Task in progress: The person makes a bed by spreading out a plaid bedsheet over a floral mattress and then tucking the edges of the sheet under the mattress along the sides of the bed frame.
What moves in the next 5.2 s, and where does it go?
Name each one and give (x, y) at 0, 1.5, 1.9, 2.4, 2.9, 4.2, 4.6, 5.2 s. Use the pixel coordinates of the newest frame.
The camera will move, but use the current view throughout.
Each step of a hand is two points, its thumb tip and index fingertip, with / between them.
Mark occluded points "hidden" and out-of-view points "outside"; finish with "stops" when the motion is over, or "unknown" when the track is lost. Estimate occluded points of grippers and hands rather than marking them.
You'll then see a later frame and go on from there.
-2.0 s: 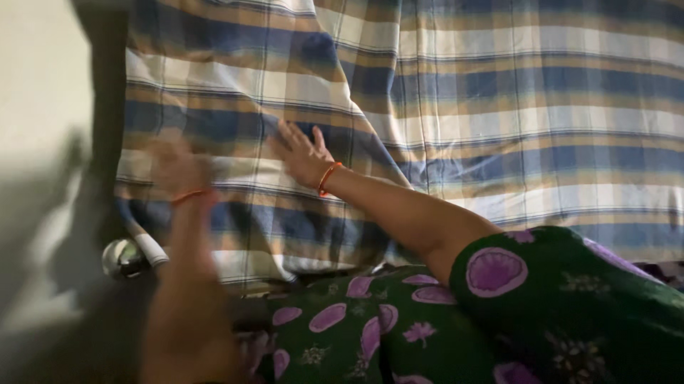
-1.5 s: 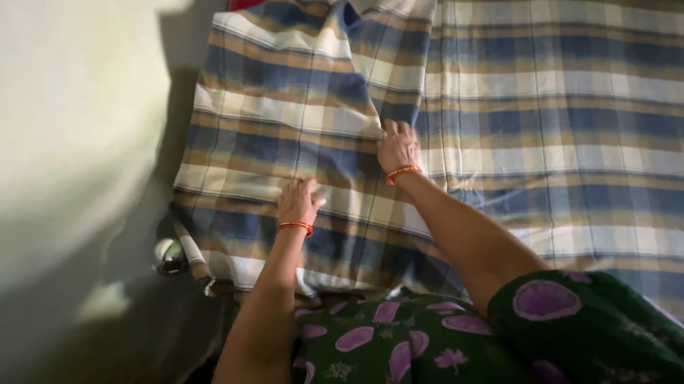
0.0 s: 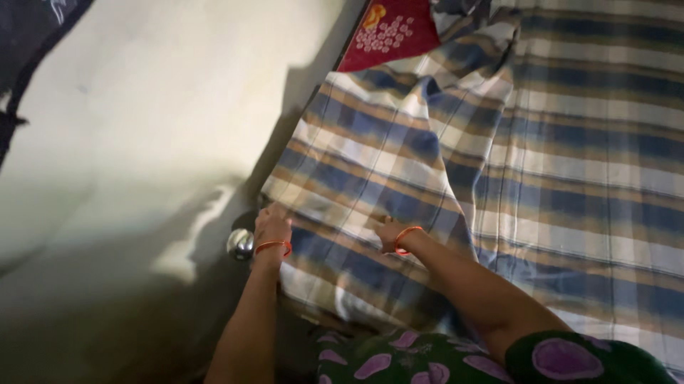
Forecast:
blue, tan and white plaid bedsheet: (492, 181) (585, 197) (626, 241) (659, 265) outside (627, 314) (529, 266) (524, 271)
left hand: (289, 218)/(279, 205) (359, 130)/(352, 100) (381, 127)/(384, 143) (445, 125)/(444, 128) (563, 113)/(547, 117) (523, 145)/(516, 150) (430, 97)/(422, 93) (404, 176)/(384, 170)
right hand: (383, 255)/(378, 232) (538, 242)/(529, 216) (609, 326)/(582, 301) outside outside outside (434, 347)/(428, 322) (413, 349)/(386, 317)

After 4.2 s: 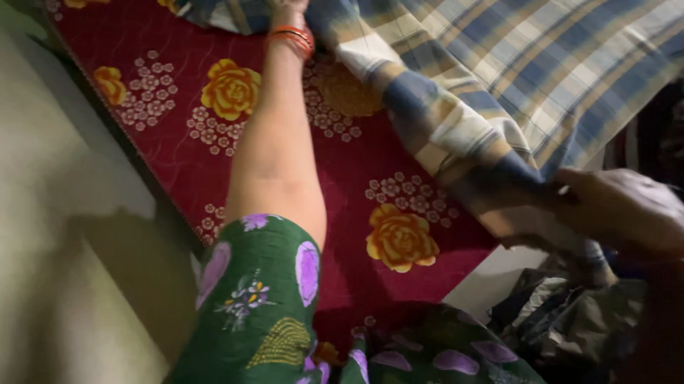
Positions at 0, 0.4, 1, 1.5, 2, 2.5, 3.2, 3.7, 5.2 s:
blue, tan and white plaid bedsheet: (502, 85) (404, 116) (404, 124) (412, 121) (428, 113) (451, 62) (448, 61) (451, 73) (454, 54)
left hand: outside/(315, 6) (193, 54)/(189, 55) (249, 143)/(240, 150) (254, 162)/(248, 164) (266, 188)/(260, 189) (273, 203)/(254, 200) (268, 226)/(251, 230) (264, 212)/(224, 198) (400, 213)/(401, 210)
right hand: (545, 201)/(550, 197) (351, 278)/(337, 260) (345, 287)/(307, 283) (330, 283)/(309, 262) (320, 291)/(312, 272) (329, 309)/(301, 293) (349, 265)/(338, 261) (402, 228)/(391, 218) (505, 127)/(499, 131)

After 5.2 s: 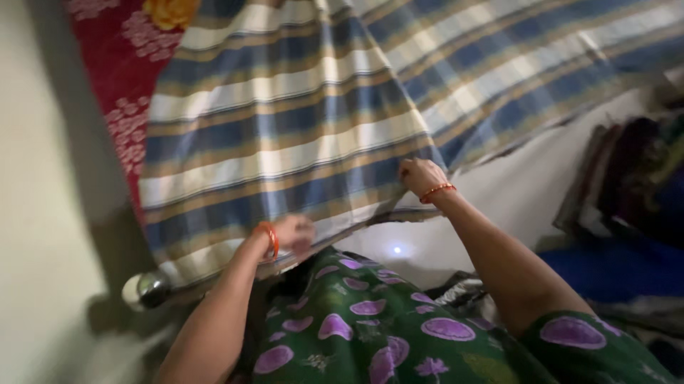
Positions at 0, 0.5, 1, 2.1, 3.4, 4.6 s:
blue, tan and white plaid bedsheet: (374, 107) (383, 59) (357, 35) (318, 21) outside (293, 95)
left hand: (311, 234)/(314, 231) (249, 217)/(254, 216) (260, 225)/(265, 227) (186, 102)/(189, 104) (281, 108)/(281, 103) outside/(160, 3)
right hand: (407, 174)/(404, 176) (303, 177)/(298, 171) (313, 209)/(315, 206) (209, 18)/(211, 11) outside outside

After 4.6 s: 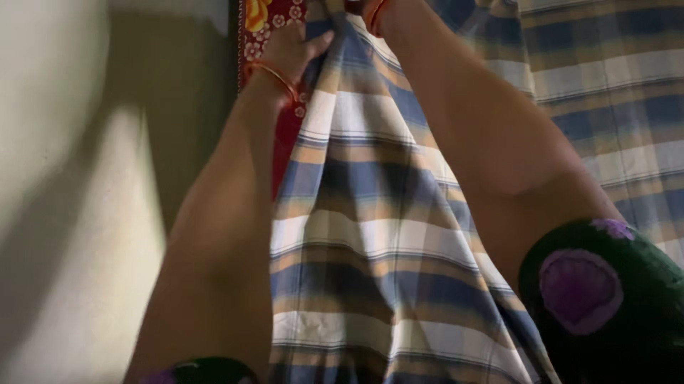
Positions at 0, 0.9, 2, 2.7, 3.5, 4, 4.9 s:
blue, tan and white plaid bedsheet: (427, 192) (465, 119) (464, 131) (470, 163) (496, 187) (516, 218) (536, 222)
left hand: (329, 32)/(322, 38) (265, 34)/(268, 42) (226, 30)/(222, 38) (236, 171)/(225, 173) (245, 234)/(221, 233) (255, 283)/(227, 274) (267, 335)/(247, 317)
right hand: (356, 27)/(359, 18) (362, 60)/(381, 33) (326, 111)/(317, 79) (356, 122)/(342, 104) (400, 184)/(390, 154) (387, 254)/(377, 226) (397, 295)/(385, 270)

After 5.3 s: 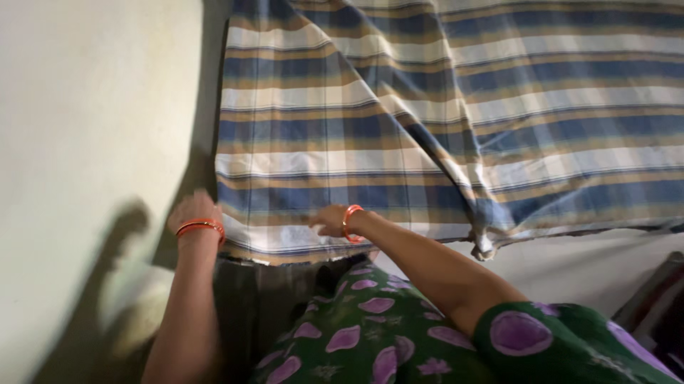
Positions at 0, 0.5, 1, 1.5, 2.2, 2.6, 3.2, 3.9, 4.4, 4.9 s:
blue, tan and white plaid bedsheet: (444, 123) (444, 106) (438, 106) (427, 110) (401, 110) (359, 86) (326, 89) (331, 90) (337, 87) (342, 84)
left hand: (218, 205)/(204, 205) (247, 274)/(253, 228) (279, 226)/(276, 202) (267, 226)/(278, 225) (202, 266)/(170, 268) (214, 230)/(198, 228) (208, 232)/(214, 229) (210, 229)/(211, 234) (219, 233)/(228, 247) (228, 260)/(240, 276)
right hand: (324, 240)/(315, 233) (323, 234)/(315, 223) (292, 236)/(283, 226) (310, 236)/(306, 229) (295, 196)/(291, 189) (222, 203)/(204, 194) (207, 184)/(211, 180) (203, 200)/(204, 202) (193, 207)/(193, 203) (202, 217)/(197, 214)

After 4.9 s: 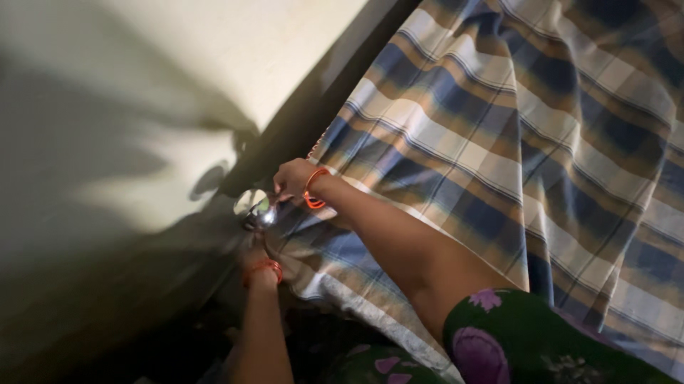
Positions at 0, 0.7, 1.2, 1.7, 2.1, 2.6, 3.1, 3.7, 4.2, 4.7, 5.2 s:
blue, tan and white plaid bedsheet: (508, 176) (490, 169) (491, 164) (495, 170) (495, 174) (491, 189) (524, 203) (579, 270) (588, 250) (509, 195) (506, 211)
left hand: (262, 235)/(259, 254) (249, 237)/(241, 235) (259, 248)/(265, 246) (265, 260)/(269, 261) (271, 263)/(273, 264) (268, 251)/(271, 252) (278, 257)/(270, 254) (351, 301)/(345, 296) (440, 254)/(443, 240) (443, 250)/(468, 212) (448, 275)/(472, 206)
right hand: (283, 201)/(279, 192) (261, 191)/(273, 184) (275, 195)/(276, 196) (266, 200)/(267, 202) (273, 218)/(273, 215) (279, 195)/(277, 169) (359, 335)/(346, 324) (418, 322)/(418, 314) (448, 322)/(439, 295) (560, 278)/(570, 269) (586, 282)/(591, 282)

